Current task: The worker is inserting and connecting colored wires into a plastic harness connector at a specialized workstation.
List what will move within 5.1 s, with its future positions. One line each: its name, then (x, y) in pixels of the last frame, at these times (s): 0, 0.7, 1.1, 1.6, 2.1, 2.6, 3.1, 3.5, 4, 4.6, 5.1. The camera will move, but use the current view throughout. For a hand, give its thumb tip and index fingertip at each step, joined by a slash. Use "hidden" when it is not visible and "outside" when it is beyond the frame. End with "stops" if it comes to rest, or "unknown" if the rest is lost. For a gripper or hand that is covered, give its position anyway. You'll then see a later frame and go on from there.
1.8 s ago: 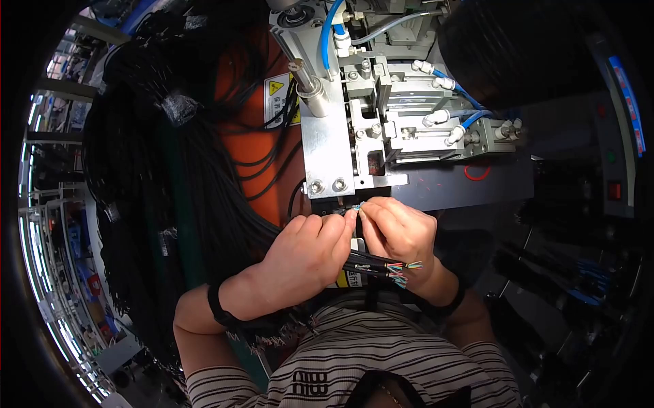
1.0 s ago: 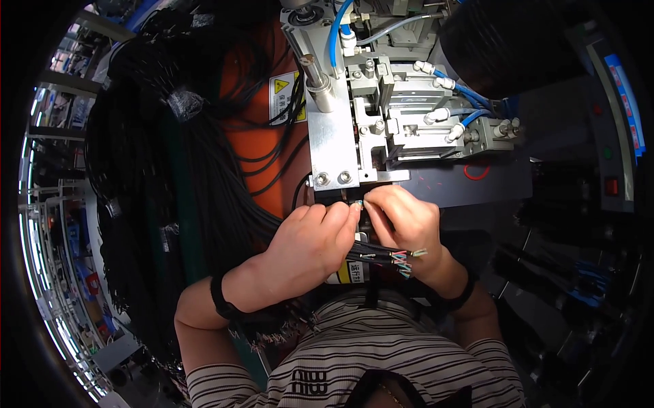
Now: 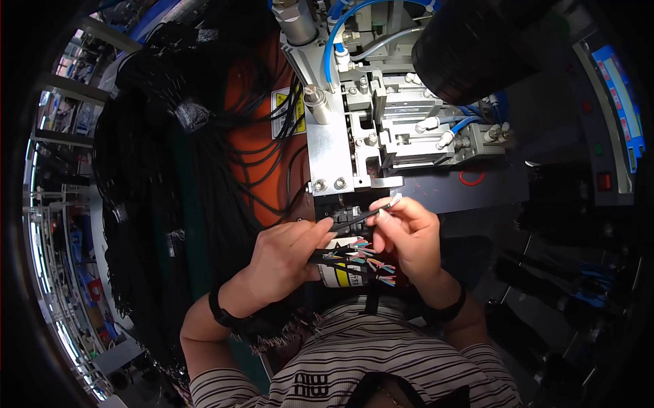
bunch of black cables with colored wire ends: (342, 258) (348, 265) (349, 263) (352, 249) (340, 244) (354, 260) (359, 260) (357, 249) (358, 258) (357, 261) (364, 255)
black cable with colored wires: (360, 217) (362, 231) (364, 229) (362, 222) (356, 224) (352, 224) (355, 227) (355, 214) (350, 212) stops
left hand: (324, 253)/(334, 221) (348, 253)/(358, 228) (345, 249)/(355, 226) (341, 241)/(354, 219) (344, 250)/(353, 221) (343, 243)/(346, 222) (345, 243)/(347, 225) (330, 243)/(345, 208) (328, 249)/(349, 216) (332, 251)/(351, 218) (338, 245)/(356, 213)
right hand: (374, 223)/(369, 206) (371, 230)/(371, 211) (372, 230)/(368, 219) (378, 224)/(373, 214) (373, 223)/(369, 216) (363, 227)/(366, 218) (365, 227)/(366, 221) (366, 219)/(369, 212) stops

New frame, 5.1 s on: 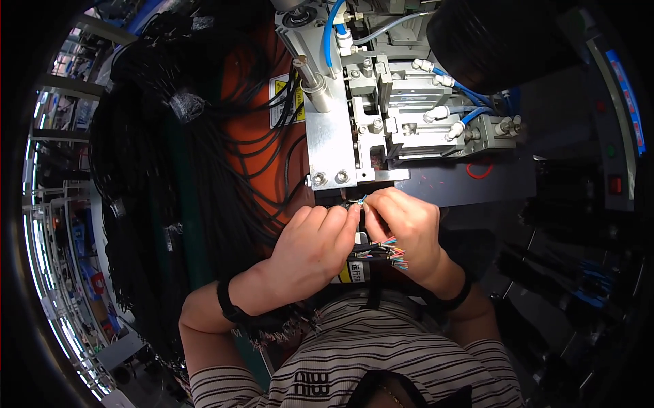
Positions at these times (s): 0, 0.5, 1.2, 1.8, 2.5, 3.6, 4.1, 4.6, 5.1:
bunch of black cables with colored wire ends: (366, 251) (368, 254) (368, 250) (347, 244) (355, 249) stops
left hand: (339, 240)/(358, 206) (340, 240)/(359, 207) (339, 238)/(353, 206) (317, 237)/(338, 207) (313, 255)/(355, 205) (324, 234)/(360, 206) (326, 235)/(360, 206) (327, 235)/(359, 207) (328, 243)/(358, 208)

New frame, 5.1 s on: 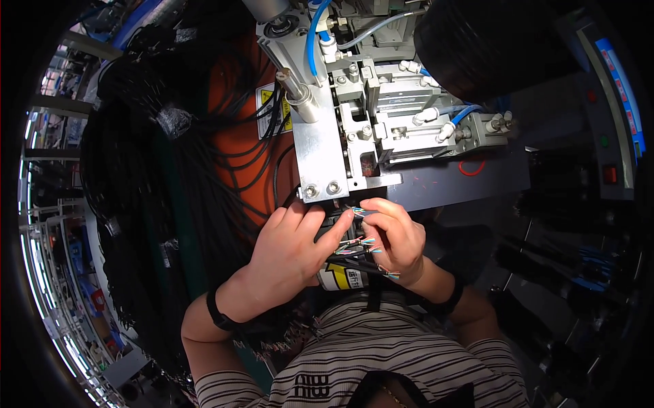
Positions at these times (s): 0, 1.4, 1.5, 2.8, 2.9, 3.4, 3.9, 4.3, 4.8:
bunch of black cables with colored wire ends: (349, 257) (352, 255) (352, 255) (353, 256) (353, 256) (353, 254) (353, 253) (334, 243) (334, 251)
left hand: (324, 252)/(351, 215) (323, 248)/(352, 213) (323, 248)/(352, 213) (321, 243)/(354, 212) (322, 243)/(354, 212) (322, 241)/(353, 211) (322, 242)/(352, 213) (304, 242)/(317, 212) (319, 253)/(325, 233)
right hand: (365, 224)/(367, 215) (363, 210)/(364, 205) (362, 210)/(364, 205) (366, 212)/(368, 207) (367, 212)/(368, 207) (367, 212)/(368, 205) (371, 209)/(369, 205) (359, 211)/(361, 207) (355, 250)/(346, 227)

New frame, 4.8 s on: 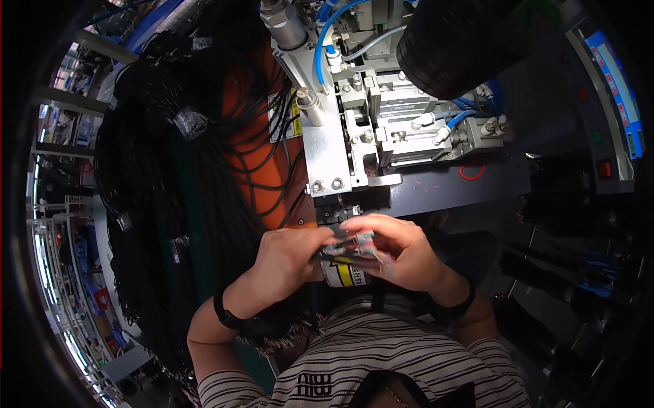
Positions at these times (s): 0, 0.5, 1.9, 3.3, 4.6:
bunch of black cables with colored wire ends: (337, 248) (334, 252) (328, 227) (349, 257) (321, 228)
left hand: (323, 251)/(330, 231) (336, 245)/(334, 226) (337, 239)/(343, 224) (346, 247)/(344, 231) (343, 233)/(339, 232)
right hand: (358, 248)/(350, 225) (360, 229)/(350, 213) (368, 218)/(362, 211) (362, 225)/(353, 222) (360, 222)/(360, 212)

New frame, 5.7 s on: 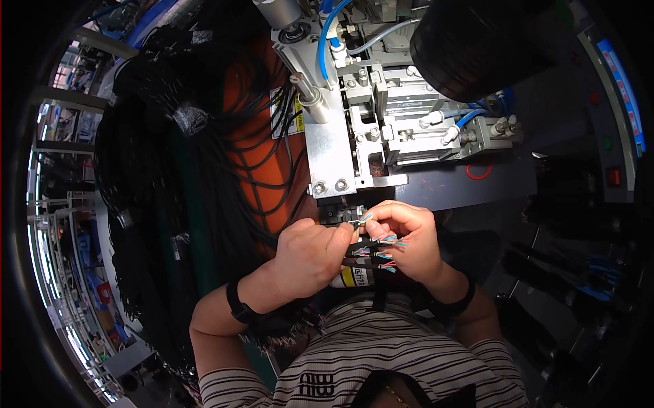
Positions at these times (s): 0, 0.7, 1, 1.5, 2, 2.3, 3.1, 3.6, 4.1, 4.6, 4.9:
bunch of black cables with colored wire ends: (363, 255) (368, 256) (371, 255) (372, 255) (373, 258) (375, 256) (334, 225) (341, 247) (358, 276) (358, 259) (327, 229)
black cable with colored wires: (355, 225) (353, 213) (354, 211) (355, 211) (354, 212) (355, 211) hidden hidden hidden hidden hidden
black cable with colored wires: hidden hidden hidden hidden hidden hidden (361, 211) (357, 227) (368, 237) (361, 226) (355, 218)
left hand: (342, 253)/(350, 230) (340, 249)/(361, 215) (343, 247)/(359, 213) (343, 248)/(359, 214) (346, 245)/(355, 216) (345, 247)/(358, 213) (312, 235)/(321, 205) (335, 253)/(350, 225) (348, 251)/(356, 233) (342, 246)/(356, 228) (340, 242)/(343, 225)
right hand: (365, 224)/(366, 224) (371, 214)/(372, 209) (373, 210)/(374, 207) (372, 212)/(372, 206) (371, 210)/(373, 205) (374, 208)/(375, 201) (375, 214)/(374, 206) (370, 229)/(362, 219) (380, 213)/(366, 220) (369, 229)/(359, 212) (372, 223)/(363, 211)

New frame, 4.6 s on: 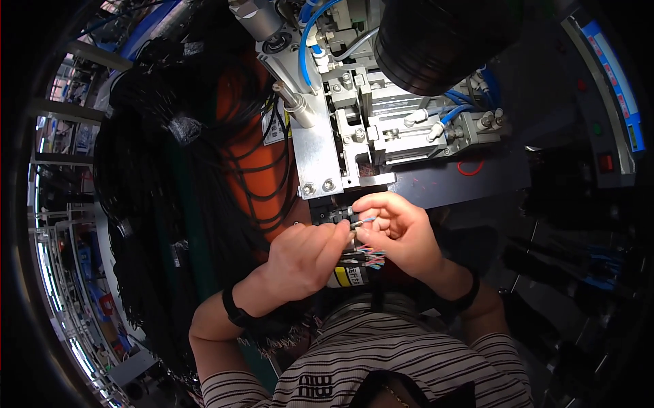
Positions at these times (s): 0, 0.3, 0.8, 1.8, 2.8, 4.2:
bunch of black cables with colored wire ends: (352, 259) (319, 231) (349, 254) (347, 249) (363, 250) (365, 251)
black cable with colored wires: (353, 226) (346, 219) (346, 226) (350, 214) stops
left hand: (335, 247)/(347, 228) (333, 243)/(335, 226) (343, 243)/(340, 229) (331, 250)/(342, 215) (340, 245)/(348, 218) (338, 248)/(350, 216)
right hand: (361, 229)/(350, 213) (363, 223)/(353, 212) (356, 226)/(352, 219) (363, 217)/(365, 213) (367, 215)/(364, 207) (367, 212)/(364, 205)

